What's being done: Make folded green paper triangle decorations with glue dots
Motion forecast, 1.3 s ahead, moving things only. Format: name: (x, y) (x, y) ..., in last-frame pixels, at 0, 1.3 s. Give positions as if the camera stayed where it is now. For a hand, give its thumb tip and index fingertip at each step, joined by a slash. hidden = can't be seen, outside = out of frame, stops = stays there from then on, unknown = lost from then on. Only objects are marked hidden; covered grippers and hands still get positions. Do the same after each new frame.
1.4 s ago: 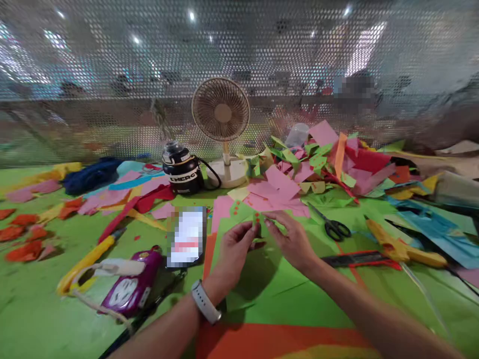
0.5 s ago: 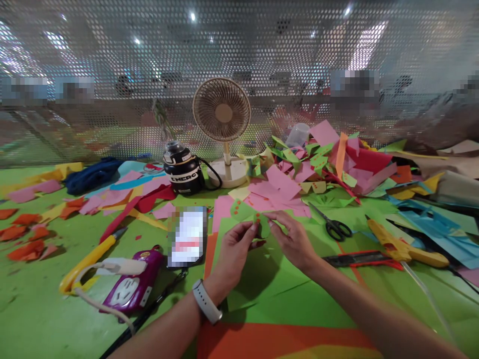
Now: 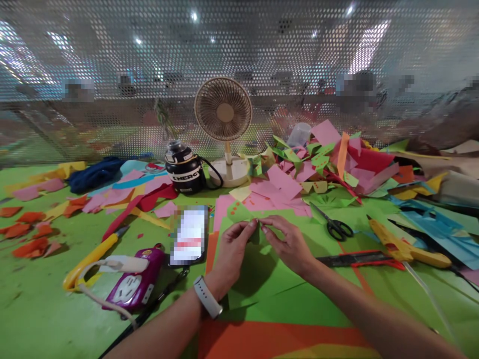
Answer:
right hand: (264, 229)/(255, 225) (375, 226)/(368, 223)

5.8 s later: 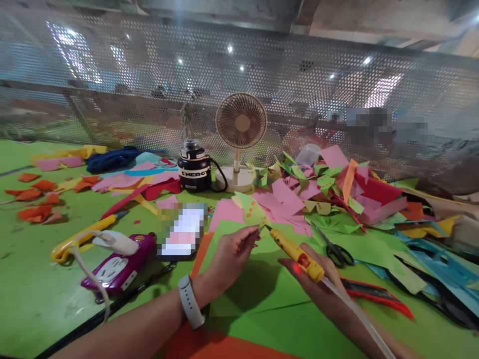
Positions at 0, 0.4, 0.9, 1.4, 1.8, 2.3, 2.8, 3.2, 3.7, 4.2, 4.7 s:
folded green paper decoration with orange dots: (251, 211) (246, 209) (235, 201) (223, 191) (225, 191) (224, 191) (225, 193) (230, 197) (245, 215) stops
yellow hot glue gun: (298, 255) (360, 260) (415, 291) (407, 301) stops
left hand: (259, 237)/(264, 233) (253, 222)/(252, 219) (243, 212)/(238, 208) (232, 202)/(229, 201) (232, 201)/(230, 200) (232, 200)/(228, 200) (232, 199)/(231, 201) (237, 204)/(237, 204) (253, 222)/(253, 224) (257, 226)/(258, 225) (258, 228)/(261, 226)
right hand: (289, 261)/(295, 265) (350, 269)/(358, 261) (408, 306)/(399, 290) (306, 242)/(298, 226) (246, 229)/(246, 213) (254, 208)/(260, 213) (246, 211)/(247, 209) (258, 203)/(251, 205) (274, 226)/(263, 211) (267, 245)/(254, 220) (265, 245)/(254, 221)

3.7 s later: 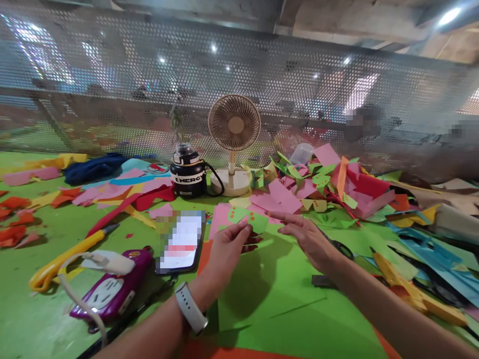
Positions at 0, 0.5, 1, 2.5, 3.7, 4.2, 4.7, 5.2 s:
folded green paper decoration with orange dots: (248, 219) (246, 220) (246, 221) (259, 223) (258, 230) stops
left hand: (257, 226)/(256, 228) (261, 230)/(261, 229) (263, 232)/(264, 229) (274, 241)/(272, 238) (274, 243)/(266, 249) (272, 243)/(265, 247) (272, 244)/(266, 244) (278, 251)/(268, 243)
right hand: (278, 228)/(264, 214) (271, 248)/(256, 224) (270, 248)/(256, 224) (274, 233)/(277, 233) (292, 216)/(291, 226) (300, 206)/(300, 226) (417, 169)/(425, 200) outside

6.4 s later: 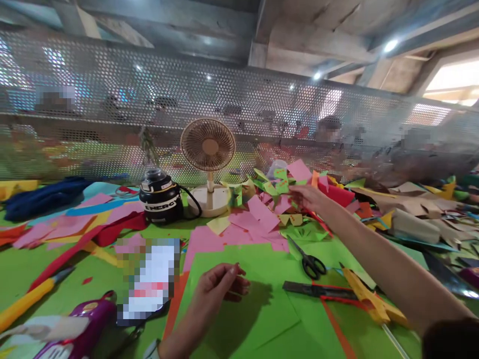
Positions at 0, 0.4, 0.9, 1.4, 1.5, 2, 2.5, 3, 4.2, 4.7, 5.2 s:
folded green paper decoration with orange dots: (281, 182) (297, 192) stops
medium green paper sheet: (251, 304) (251, 304) (251, 304) (246, 308) (247, 306) (243, 312) (244, 308) (242, 306) (255, 317) stops
red and black utility knife: (326, 293) (326, 293) (326, 293) (326, 293) (326, 293) (326, 293) (326, 293) (326, 293) (342, 282) (344, 279) (342, 276)
left hand: (242, 266)/(244, 277) (239, 264)/(238, 264) (215, 234)/(215, 233) (252, 351)/(247, 292) outside/(251, 297) outside/(248, 302) outside/(253, 299) outside/(254, 299) outside/(254, 303) outside/(255, 302) (243, 355)/(249, 309)
right hand: (284, 187)/(291, 189) (286, 222)/(283, 219) outside/(272, 320) (273, 301)/(260, 268) (260, 287)/(253, 255) (258, 305)/(253, 270) (262, 310)/(252, 271) (269, 351)/(260, 286) (320, 337)/(301, 280) (305, 321)/(293, 273) (290, 308)/(278, 285)

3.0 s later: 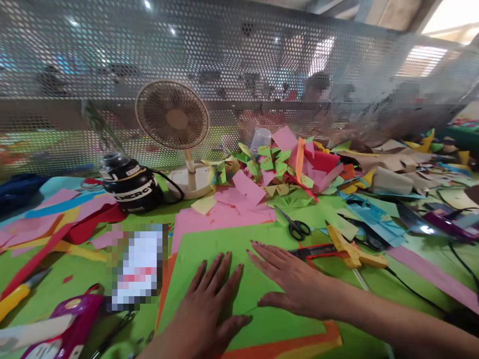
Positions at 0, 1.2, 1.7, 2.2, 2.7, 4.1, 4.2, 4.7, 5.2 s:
small green paper rectangle: hidden hidden hidden hidden hidden (225, 246) (225, 255) (228, 264) (226, 252)
medium green paper sheet: (228, 279) (236, 291) (236, 291) (236, 291) (236, 291) (236, 291) (236, 291) (236, 291) (229, 296)
red and black utility knife: (314, 252) (328, 244) (327, 241) stops
left hand: (244, 321)/(245, 267) (240, 316)/(245, 271) (243, 318)/(245, 270) (238, 312)/(242, 276) (239, 318)/(237, 274) (213, 250)/(204, 252) (217, 259)/(207, 258) (223, 267)/(205, 251) (212, 253)/(204, 253)
right hand: (259, 308)/(249, 256) (305, 288)/(288, 245) (293, 277)/(281, 239) (279, 270)/(267, 252) (259, 263)/(252, 235) (270, 233)/(266, 234) (265, 234)/(262, 234) (251, 253)/(255, 238) (261, 235)/(260, 234)

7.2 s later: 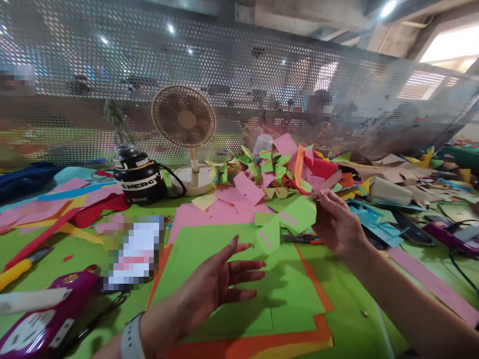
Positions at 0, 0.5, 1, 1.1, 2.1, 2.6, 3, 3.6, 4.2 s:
small green paper rectangle: (266, 218) (266, 218) (266, 218) (266, 218) (266, 218) (266, 218) (266, 218) (283, 211) (276, 217)
medium green paper sheet: (219, 290) (219, 290) (217, 285) (216, 285) (215, 288) (212, 297) (214, 301) (213, 296) (214, 298)
left hand: (237, 238)/(250, 245) (234, 250)/(235, 237) (237, 353)/(245, 277) outside/(245, 280) (239, 340)/(240, 280) (238, 351)/(242, 280) (241, 350)/(243, 274) (249, 342)/(246, 272) (251, 312)/(242, 261)
right hand: (316, 196)/(315, 199) (309, 190)/(302, 190) (284, 247)/(275, 227) (284, 246)/(276, 223) (273, 278)/(269, 245) (261, 252)/(261, 228) (263, 247)/(261, 224) (265, 238)/(262, 223) (255, 252)/(257, 241)

